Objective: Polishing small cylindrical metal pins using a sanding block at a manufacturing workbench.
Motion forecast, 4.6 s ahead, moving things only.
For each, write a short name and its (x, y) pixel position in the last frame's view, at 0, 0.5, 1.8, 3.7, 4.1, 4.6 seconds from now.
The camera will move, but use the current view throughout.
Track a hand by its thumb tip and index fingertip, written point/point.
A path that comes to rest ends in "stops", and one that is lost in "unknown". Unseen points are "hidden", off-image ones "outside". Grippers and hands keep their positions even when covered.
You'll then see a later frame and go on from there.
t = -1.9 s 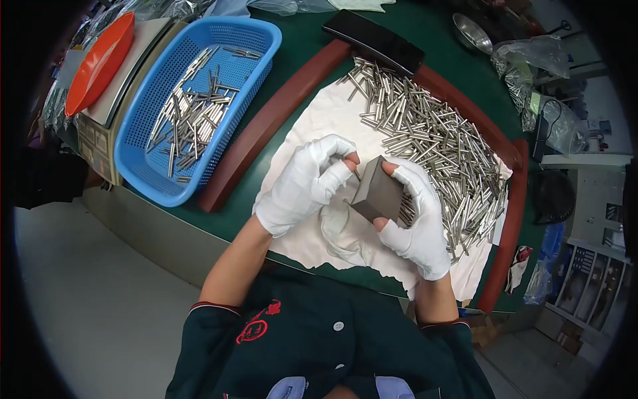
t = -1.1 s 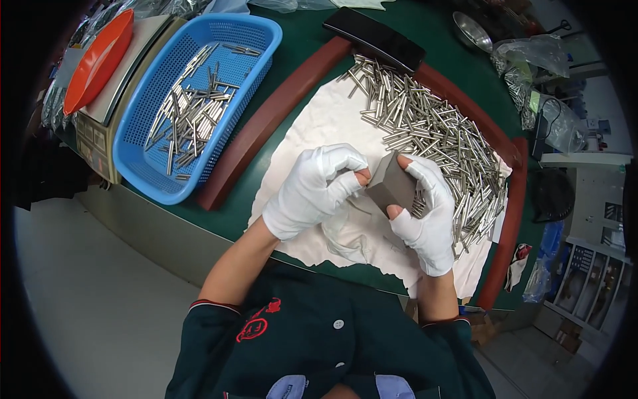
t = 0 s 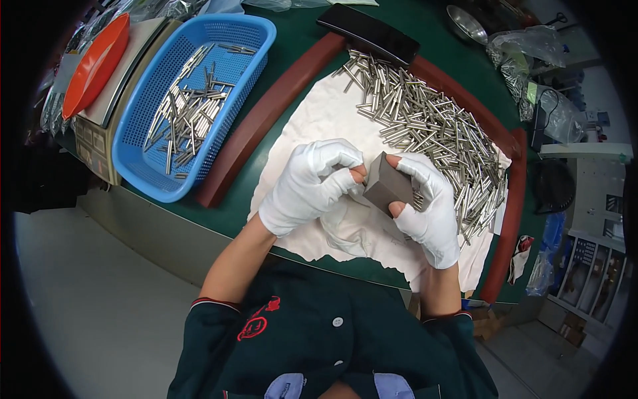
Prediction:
grey sanding block: (388, 186) (388, 189) (413, 171) (414, 168) (400, 167) (393, 174)
small metal pin: (364, 184) (363, 188) (334, 148) (360, 132) (365, 154) (369, 159)
left hand: (355, 179)/(356, 177) (355, 181)/(356, 179) (319, 125)/(328, 129) (365, 164)/(362, 114) (362, 182)/(366, 134) (357, 188)/(365, 138)
right hand: (384, 216)/(385, 166) (389, 214)/(390, 163) (457, 179)/(410, 149) (424, 187)/(421, 150) (398, 186)/(409, 145) (387, 200)/(404, 152)

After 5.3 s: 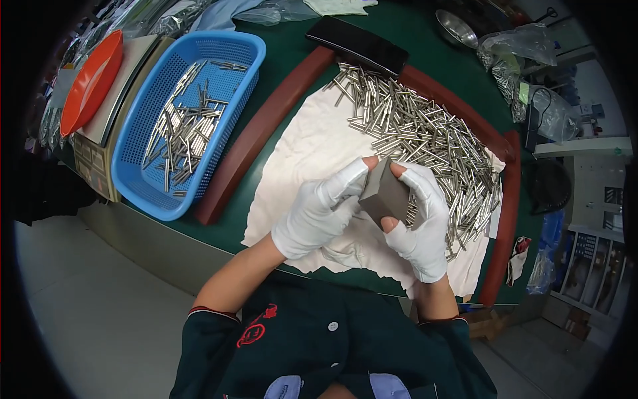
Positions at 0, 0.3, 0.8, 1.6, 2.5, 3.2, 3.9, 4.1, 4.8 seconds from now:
grey sanding block: (384, 194) (389, 188) (395, 184) (389, 187) (387, 189) (389, 188) (388, 190) (386, 193) (406, 182)
left hand: (350, 201)/(371, 159) (355, 206)/(369, 157) (360, 209)/(363, 151) (362, 205)/(357, 153) (356, 209)/(360, 155) (356, 204)/(369, 157) (356, 206)/(372, 159) (355, 208)/(372, 161) (354, 203)/(364, 153)
right hand: (377, 220)/(394, 168) (379, 218)/(396, 169) (385, 207)/(400, 167) (378, 204)/(394, 171) (380, 206)/(395, 173) (382, 209)/(393, 169) (379, 212)/(391, 172) (379, 216)/(390, 173) (398, 198)/(412, 167)

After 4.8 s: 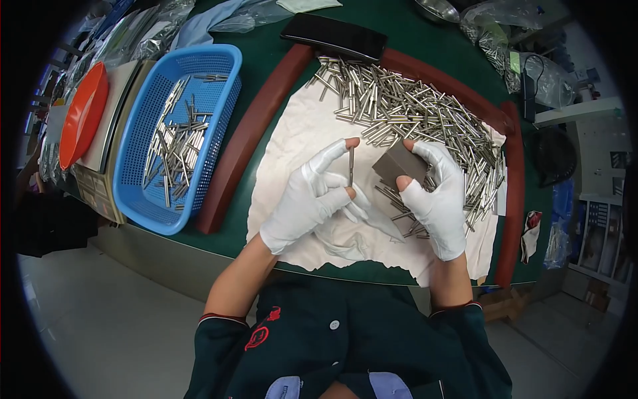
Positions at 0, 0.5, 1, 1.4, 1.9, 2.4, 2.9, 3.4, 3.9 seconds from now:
grey sanding block: (399, 167) (384, 174) (378, 176) (382, 176) (393, 168) (410, 165) (391, 173) (378, 177) (370, 180)
small metal pin: (351, 167) (354, 168) (355, 169) (354, 174) (348, 164) (359, 171) (346, 161) (333, 164) (342, 178)
left hand: (348, 195)/(352, 143) (351, 196)/(353, 143) (349, 196)/(355, 146) (348, 197)/(353, 146) (349, 191)/(347, 139) (348, 198)/(354, 150) (335, 166)/(336, 160) (324, 156)/(324, 148) (335, 168)/(336, 168)
right hand: (393, 184)/(403, 150) (377, 192)/(389, 153) (371, 197)/(384, 159) (376, 198)/(386, 159) (388, 183)/(400, 151) (427, 177)/(407, 137) (416, 184)/(383, 148) (417, 171)/(368, 159) (368, 207)/(373, 155)

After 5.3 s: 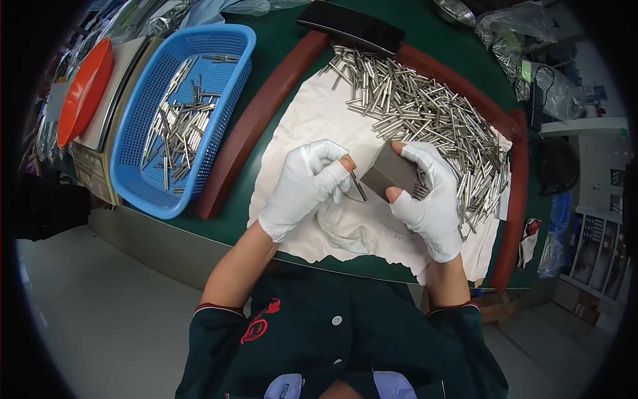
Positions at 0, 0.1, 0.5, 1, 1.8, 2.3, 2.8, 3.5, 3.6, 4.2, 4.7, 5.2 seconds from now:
grey sanding block: (389, 173) (379, 182) (383, 176) (394, 171) (381, 188) (386, 183) (408, 163) (392, 168) (381, 182) (399, 167) (392, 161) (403, 159)
small metal pin: (357, 186) (354, 177) (355, 178) (356, 186) (356, 182) (358, 185) (355, 183) (359, 186) (354, 177) (357, 186) (352, 172) (335, 154)
left hand: (349, 162)/(348, 166) (350, 163)/(349, 167) (351, 165)/(349, 168) (349, 164)/(347, 167) (355, 172)/(351, 174) (356, 174)/(352, 175) (343, 158)/(345, 163) (352, 164)/(349, 168) (352, 164)/(349, 168) (349, 162)/(350, 165) (340, 150)/(343, 154) (320, 134)/(321, 137)
right hand: (385, 196)/(395, 150) (379, 202)/(386, 155) (378, 199)/(387, 156) (388, 191)/(397, 150) (380, 204)/(386, 161) (381, 209)/(386, 163) (401, 180)/(415, 142) (381, 194)/(392, 152) (380, 199)/(388, 155) (393, 183)/(402, 147) (383, 178)/(401, 140) (341, 232)/(346, 192)

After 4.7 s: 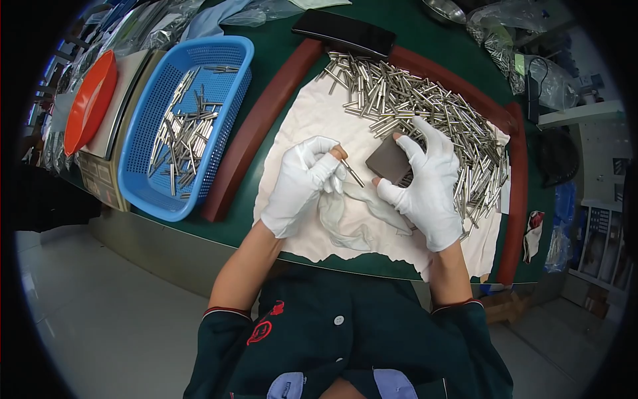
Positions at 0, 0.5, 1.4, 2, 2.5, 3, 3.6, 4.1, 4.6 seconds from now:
small metal pin: (352, 173) (335, 155) (343, 163) (348, 169) (352, 168) hidden hidden hidden hidden
small white wiping rag: (347, 213) (335, 210) (378, 234) (407, 190) (386, 179) (368, 197) (347, 207) (370, 223) (345, 238)
large pale pink cloth: (346, 170) (346, 170) (346, 170) (346, 170) (346, 170) (346, 170) (346, 170) (330, 181) (345, 179)
left hand: (339, 152)/(342, 156) (319, 137)/(321, 140) (362, 197)/(362, 197) (326, 155)/(329, 154) (333, 161)/(337, 156) (357, 170)/(359, 168) (163, 153)/(152, 140) (293, 262)/(302, 247) (307, 263)/(304, 236)
right hand: (383, 177)/(398, 140) (344, 232)/(347, 192) (380, 195)/(377, 240) (433, 165)/(407, 184) (396, 173)/(391, 178) (369, 187)/(371, 193) (348, 224)/(347, 212) (367, 238)/(364, 230) (413, 171)/(425, 143)

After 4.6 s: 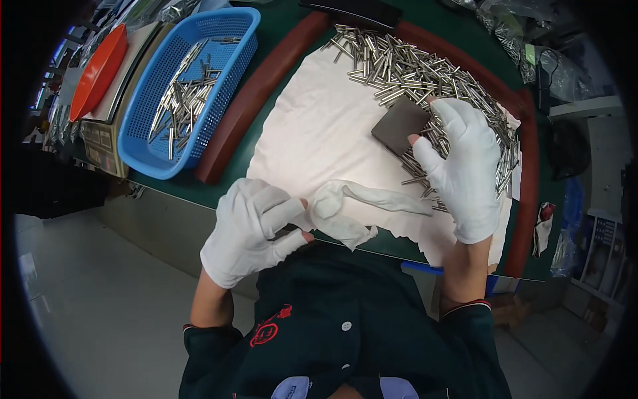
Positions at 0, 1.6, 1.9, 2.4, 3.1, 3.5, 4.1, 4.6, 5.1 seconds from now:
grey sanding block: (401, 126) (503, 106) (441, 109) (443, 107) (370, 126) (377, 126) (368, 133) (376, 132) (383, 133)
small metal pin: hidden hidden (340, 93) (319, 97) (337, 119) (340, 123) hidden hidden hidden
left hand: (302, 232)/(299, 200) (417, 75)/(413, 68) (328, 70)/(327, 78) (317, 94)/(315, 80) (335, 141)/(331, 93) (332, 148)/(342, 105) (339, 152)/(353, 103) (336, 157)/(349, 119) (342, 163)/(353, 124)
right hand: (420, 138)/(432, 108) (482, 114)/(529, 106) (427, 135)/(473, 95) (428, 130)/(471, 91) (367, 159)/(382, 99) (371, 157)/(390, 102) (364, 169)/(376, 107) (369, 170)/(382, 109) (375, 171)/(390, 105)

